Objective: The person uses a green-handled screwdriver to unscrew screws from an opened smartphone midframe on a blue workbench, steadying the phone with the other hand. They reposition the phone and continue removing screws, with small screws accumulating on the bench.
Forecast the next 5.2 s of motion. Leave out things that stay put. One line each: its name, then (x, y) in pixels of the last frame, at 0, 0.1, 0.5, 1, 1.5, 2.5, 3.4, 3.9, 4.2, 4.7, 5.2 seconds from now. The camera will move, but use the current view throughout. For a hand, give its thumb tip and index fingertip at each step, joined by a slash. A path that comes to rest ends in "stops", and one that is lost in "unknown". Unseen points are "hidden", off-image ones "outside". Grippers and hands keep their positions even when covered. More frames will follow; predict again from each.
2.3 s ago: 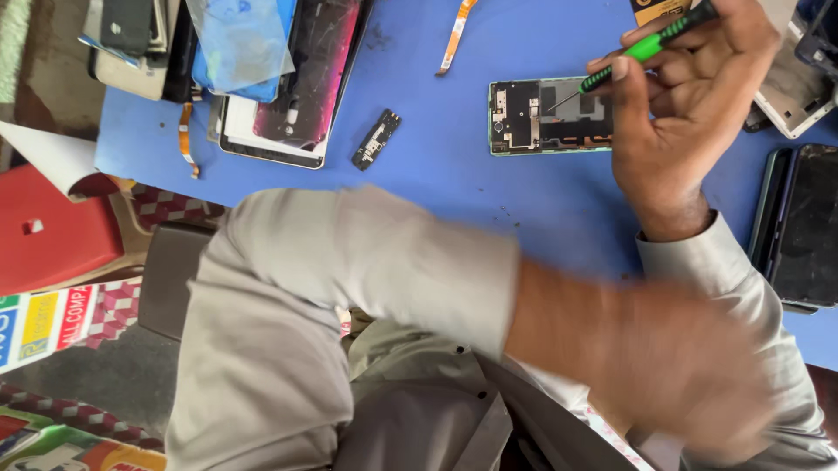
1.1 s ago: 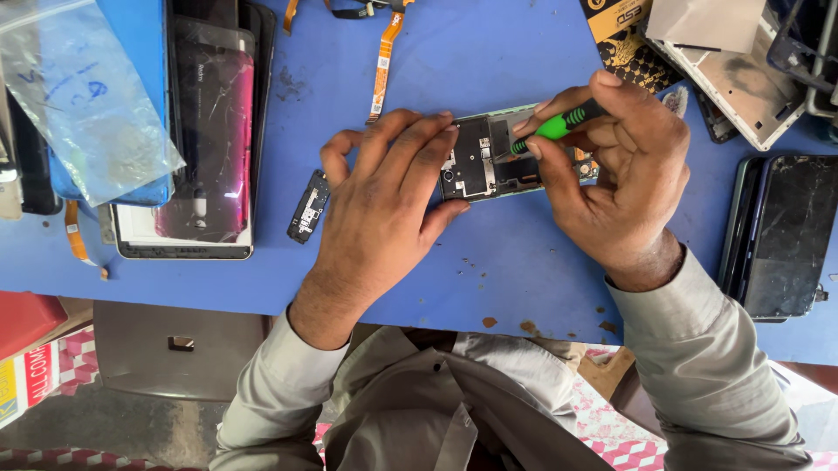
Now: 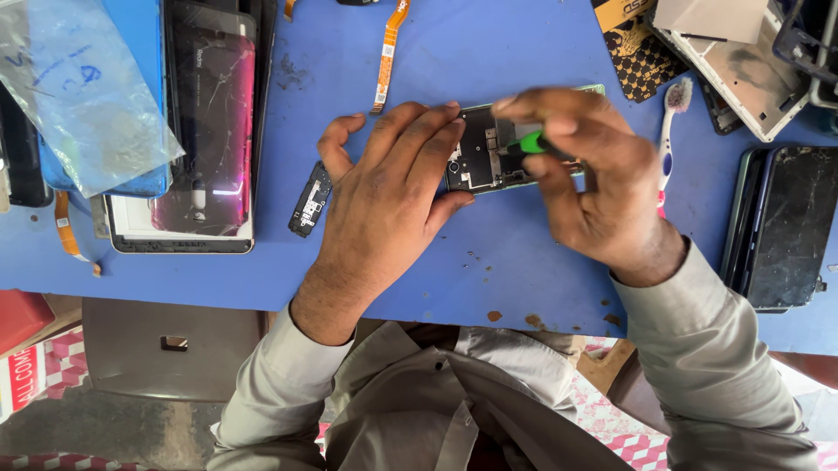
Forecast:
green-handled screwdriver: (533, 143) (530, 145) (534, 132) (525, 135) (528, 135) (519, 142) (531, 132) (532, 128) (533, 130) (546, 122) (548, 119)
right hand: (522, 158)/(553, 125) (508, 161)/(550, 119) (515, 162)/(560, 100) (511, 148)/(551, 105) (506, 155)/(547, 104) (496, 150)/(531, 112) (514, 142)/(562, 95) (517, 139)/(555, 96) (519, 138)/(568, 97) (538, 127)/(596, 72) (536, 126)/(596, 68)

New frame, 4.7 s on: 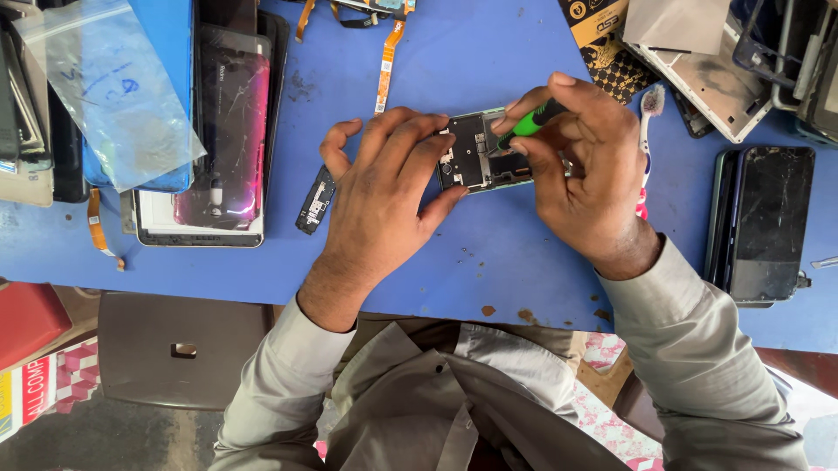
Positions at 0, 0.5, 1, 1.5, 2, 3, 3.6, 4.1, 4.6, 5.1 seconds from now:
green-handled screwdriver: (526, 124) (529, 121) (514, 130) (513, 132) (522, 126) (540, 113) (531, 122) (529, 123) (524, 132) (515, 130)
left hand: (460, 197)/(448, 143) (458, 195)/(447, 143) (459, 196)/(447, 145) (458, 195)/(446, 146) (429, 192)/(416, 152) (455, 194)/(442, 143) stops
right hand: (522, 130)/(564, 76) (520, 130)/(564, 73) (502, 147)/(529, 106) (494, 149)/(534, 101) (472, 159)/(481, 102) (520, 128)/(571, 82) (516, 131)/(569, 82) (515, 130)/(568, 75) (509, 140)/(554, 92) (500, 143)/(530, 100)

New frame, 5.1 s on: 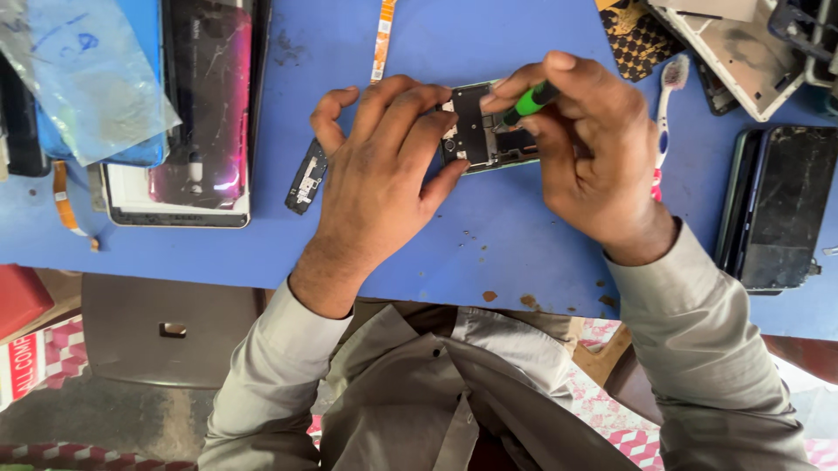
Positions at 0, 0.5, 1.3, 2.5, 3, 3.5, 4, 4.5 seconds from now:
green-handled screwdriver: (528, 102) (533, 95) (551, 80) (562, 78) (578, 61) (535, 106) (541, 104) (534, 131)
left hand: (460, 168)/(448, 121) (460, 165)/(449, 119) (471, 159)/(464, 134) (469, 167)/(460, 132) (474, 177)/(462, 114) (467, 179)/(459, 114) stops
right hand: (509, 117)/(550, 66) (515, 115)/(572, 53) (528, 89)/(601, 28) (550, 84)/(614, 31) (556, 72)/(631, 10) (516, 119)/(577, 49) (514, 115)/(575, 56) (500, 145)/(564, 88)

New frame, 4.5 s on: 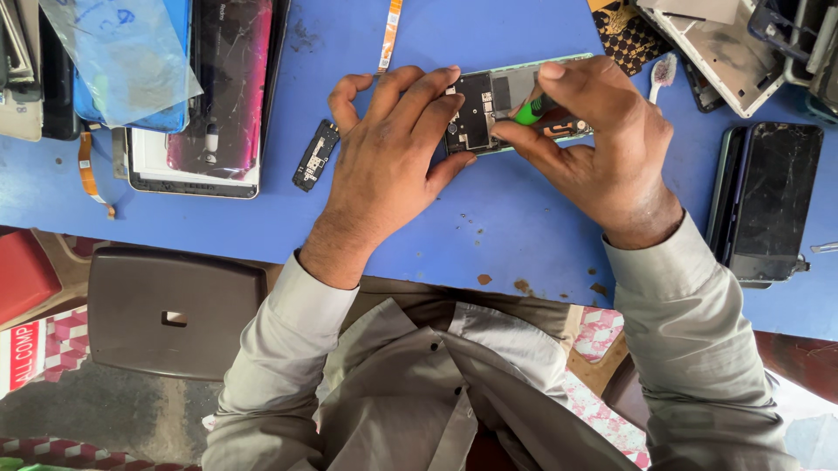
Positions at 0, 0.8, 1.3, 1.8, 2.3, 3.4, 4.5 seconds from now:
green-handled screwdriver: (528, 113) (521, 110) (524, 97) (520, 100) (516, 103) (527, 91) (521, 99)
right hand: (497, 129)/(553, 67) (522, 113)/(529, 76) (523, 108)/(534, 48) (513, 113)/(534, 50) (510, 121)/(524, 58) (512, 106)/(557, 40) (504, 121)/(520, 67)

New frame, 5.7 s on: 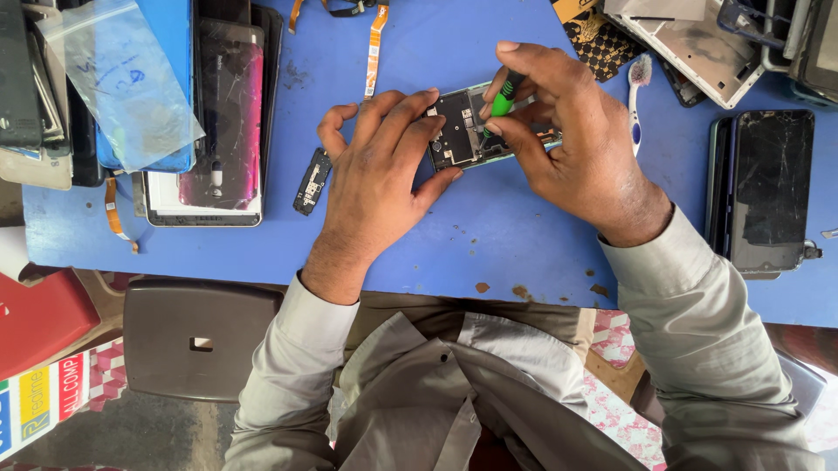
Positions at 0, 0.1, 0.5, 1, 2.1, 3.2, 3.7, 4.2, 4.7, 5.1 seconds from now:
green-handled screwdriver: (501, 102) (502, 101) (500, 104) (499, 105) (523, 85) (568, 43) (575, 38) (580, 34) (556, 57) (556, 60)
left hand: (455, 180)/(438, 125) (455, 180)/(437, 125) (456, 179)/(437, 126) (456, 179)/(438, 124) (460, 172)/(449, 130) (462, 149)/(460, 146) (464, 141)/(465, 137) (460, 142)/(461, 138) (443, 217)/(431, 213) (438, 209)/(427, 206)
right hand: (495, 119)/(514, 56) (494, 118)/(517, 51) (492, 120)/(511, 54) (488, 120)/(509, 59) (502, 100)/(548, 36) (542, 52)/(599, 7) (552, 44)/(608, 6) (555, 37)/(606, 13) (543, 54)/(582, 44) (551, 59)/(582, 48)

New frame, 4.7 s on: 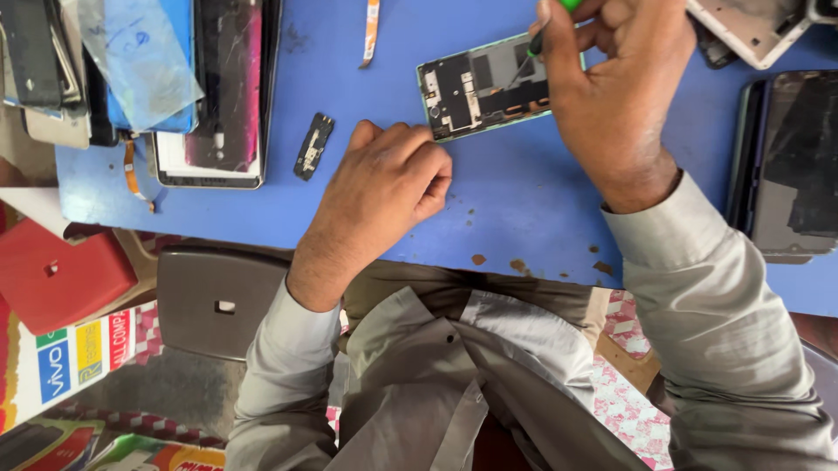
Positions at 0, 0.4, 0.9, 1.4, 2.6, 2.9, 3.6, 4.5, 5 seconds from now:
green-handled screwdriver: (560, 10) (561, 15) outside outside outside (559, 12) (563, 8) (544, 20) (536, 34)
left hand: (443, 187)/(430, 181) (437, 177)/(426, 174) (442, 101)/(436, 95) (464, 91)/(462, 88) (453, 110)/(441, 104) (430, 174)/(417, 170) (429, 181)/(450, 172) (446, 153)/(414, 73) (452, 158)/(420, 70)
right hand: (547, 9)/outside (557, 14)/outside (547, 5)/outside (551, 3)/outside (557, 1)/outside (553, 14)/outside (557, 16)/outside (535, 44)/outside (526, 53)/outside

